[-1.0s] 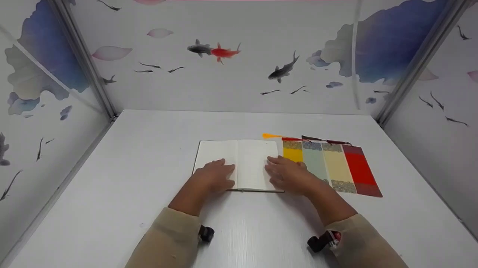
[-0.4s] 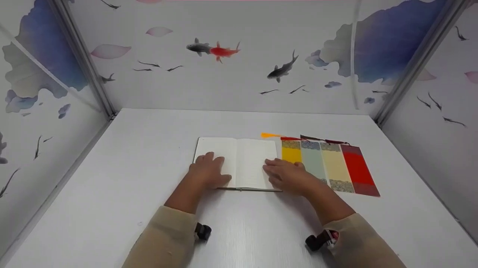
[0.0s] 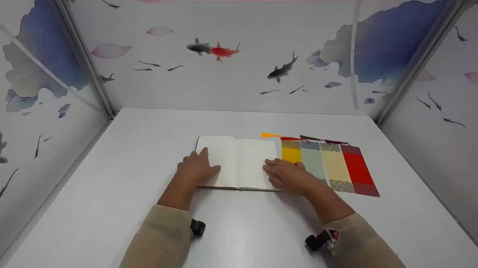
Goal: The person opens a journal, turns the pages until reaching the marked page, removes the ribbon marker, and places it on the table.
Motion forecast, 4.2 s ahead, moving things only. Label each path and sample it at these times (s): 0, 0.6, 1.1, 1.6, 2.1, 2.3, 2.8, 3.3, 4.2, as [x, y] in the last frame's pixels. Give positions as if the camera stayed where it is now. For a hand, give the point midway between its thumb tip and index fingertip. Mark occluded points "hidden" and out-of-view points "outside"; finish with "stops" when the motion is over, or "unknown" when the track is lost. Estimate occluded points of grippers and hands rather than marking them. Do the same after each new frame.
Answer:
brown hardcover journal: [238, 164] [240, 161] [242, 159] [247, 159] [255, 160] [255, 161] [255, 159] [257, 159] [258, 164]
left hand: [216, 157] [215, 141] [217, 134] [228, 135] [243, 142] [245, 143] [251, 146] [252, 162] [254, 171]
right hand: [268, 173] [268, 174] [268, 174] [268, 174] [269, 173] [269, 165] [267, 147] [273, 146] [269, 174]

